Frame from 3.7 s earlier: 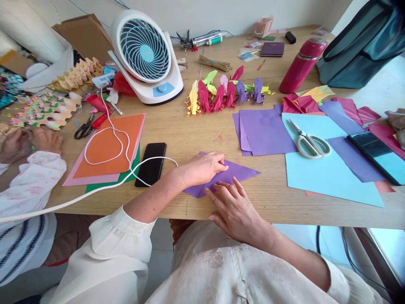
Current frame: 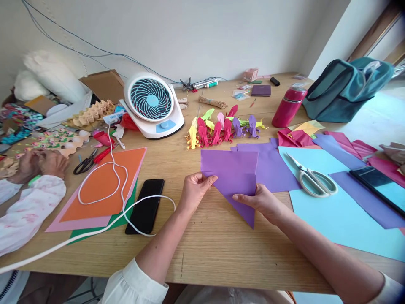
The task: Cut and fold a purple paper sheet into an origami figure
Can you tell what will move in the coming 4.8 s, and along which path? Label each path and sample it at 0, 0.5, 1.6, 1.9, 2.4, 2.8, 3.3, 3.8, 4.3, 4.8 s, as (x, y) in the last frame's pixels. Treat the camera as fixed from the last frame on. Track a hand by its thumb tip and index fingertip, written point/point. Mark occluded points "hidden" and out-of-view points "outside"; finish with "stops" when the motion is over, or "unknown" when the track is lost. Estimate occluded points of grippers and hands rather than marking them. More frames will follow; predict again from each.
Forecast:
folded purple paper sheet: (234, 177) (229, 171) (222, 167) (221, 164) (224, 163) (215, 160) (215, 161) (224, 173) (232, 180) (233, 181)
left hand: (218, 176)/(211, 186) (204, 166)/(205, 178) (216, 174)/(213, 184) (208, 170)/(205, 174) (212, 172)/(208, 178) (200, 166)/(198, 172) (193, 163)/(192, 166) (201, 166)/(199, 171) (211, 172)/(209, 177) (218, 178)/(214, 180)
right hand: (232, 198)/(231, 189) (234, 203)/(242, 200) (232, 203)/(238, 199) (233, 203)/(236, 197) (234, 197)/(238, 193) (234, 200)/(235, 189) (234, 202)/(238, 201) (239, 190)/(248, 197) (241, 184)/(241, 190) (242, 184)/(241, 189)

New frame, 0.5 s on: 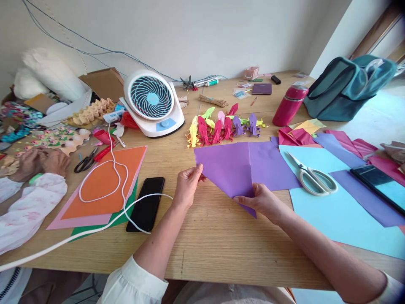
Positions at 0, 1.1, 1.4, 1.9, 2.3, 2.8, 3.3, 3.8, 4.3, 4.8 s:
folded purple paper sheet: (230, 170) (223, 166) (222, 162) (224, 161) (215, 159) (215, 160) (224, 172) (232, 179) stops
left hand: (205, 164)/(205, 177) (216, 172)/(214, 183) (208, 169)/(205, 173) (212, 171)/(209, 176) (201, 164)/(198, 170) (194, 161)/(192, 164) (202, 164)/(200, 170) (211, 170)/(209, 175) (219, 176)/(214, 178) (213, 171)/(211, 179)
right hand: (234, 201)/(242, 198) (232, 201)/(238, 197) (233, 201)/(237, 195) (234, 195)/(238, 191) (234, 198)/(236, 188) (234, 201)/(239, 199) (239, 188)/(248, 196) (242, 183)/(241, 189) (243, 182)/(241, 187) (245, 180)/(245, 188)

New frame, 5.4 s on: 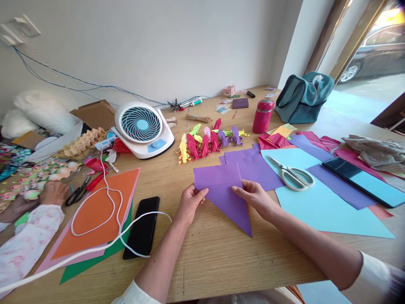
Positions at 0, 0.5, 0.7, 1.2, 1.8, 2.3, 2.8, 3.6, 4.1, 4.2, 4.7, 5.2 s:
folded purple paper sheet: (225, 189) (217, 191) (219, 202) (222, 214) (226, 213) (226, 206) (224, 205) (228, 199) stops
left hand: (210, 189)/(206, 191) (198, 193)/(198, 191) (202, 200)/(204, 198) (202, 233)/(217, 218) (214, 244)/(219, 235) (214, 223)/(210, 228) (215, 213)/(209, 219) (223, 225)/(231, 219) (219, 220)/(227, 213) (219, 220)/(226, 214) (220, 220)/(227, 216) (217, 220)/(230, 215)
right hand: (231, 187)/(231, 192) (239, 189)/(236, 189) (245, 193)/(231, 189) (247, 229)/(229, 216) (249, 229)/(232, 222) (237, 212)/(237, 212) (237, 206)/(231, 198) (236, 203)/(231, 198) (250, 206)/(249, 207) (249, 206)/(249, 208) (247, 204)/(243, 205) (246, 208)/(239, 211)

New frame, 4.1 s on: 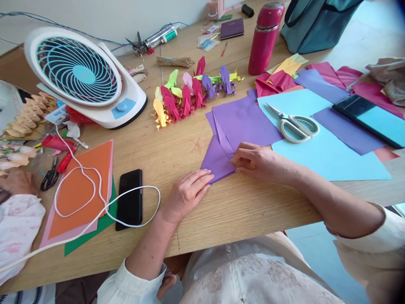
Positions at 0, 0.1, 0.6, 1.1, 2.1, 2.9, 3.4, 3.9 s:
folded purple paper sheet: (217, 163) (217, 163) (217, 163) (215, 162) (213, 160) (216, 173) (219, 172) (204, 145)
left hand: (208, 185)/(215, 178) (208, 185)/(215, 178) (209, 186)/(216, 180) (206, 186)/(219, 178) (208, 174)/(202, 156) (221, 173)/(207, 155) (224, 169)/(211, 158) (207, 141)/(201, 136)
right hand: (241, 167)/(240, 168) (240, 167)/(239, 170) (238, 166)/(233, 168) (237, 170)/(228, 174) (234, 169)/(222, 164) (235, 173)/(225, 169) (232, 176)/(227, 173) (223, 163)/(223, 160)

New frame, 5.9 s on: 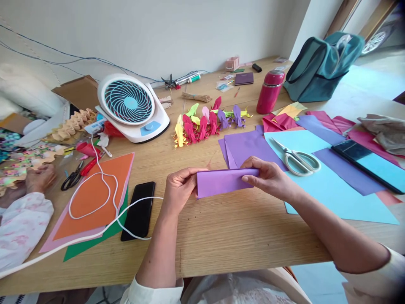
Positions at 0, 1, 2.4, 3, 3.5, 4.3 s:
folded purple paper sheet: (225, 181) (228, 179) (226, 170) stops
left hand: (202, 173)/(207, 171) (195, 176)/(208, 169) (205, 180)/(209, 173) (202, 179)/(205, 175) stops
right hand: (241, 178)/(242, 176) (252, 167)/(248, 162) (252, 166)/(247, 159) (255, 164)/(245, 157) (255, 165)/(251, 159) (253, 167)/(252, 161)

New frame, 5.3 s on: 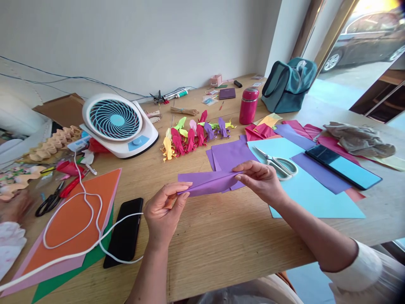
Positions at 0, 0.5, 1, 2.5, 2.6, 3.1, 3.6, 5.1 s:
right hand: (234, 177)/(232, 172) (234, 178)/(235, 174) (235, 178)/(236, 175) (238, 179)/(237, 175) (237, 179)/(237, 175) (235, 180)/(235, 177) (235, 177)/(236, 175) (235, 183)/(229, 181)

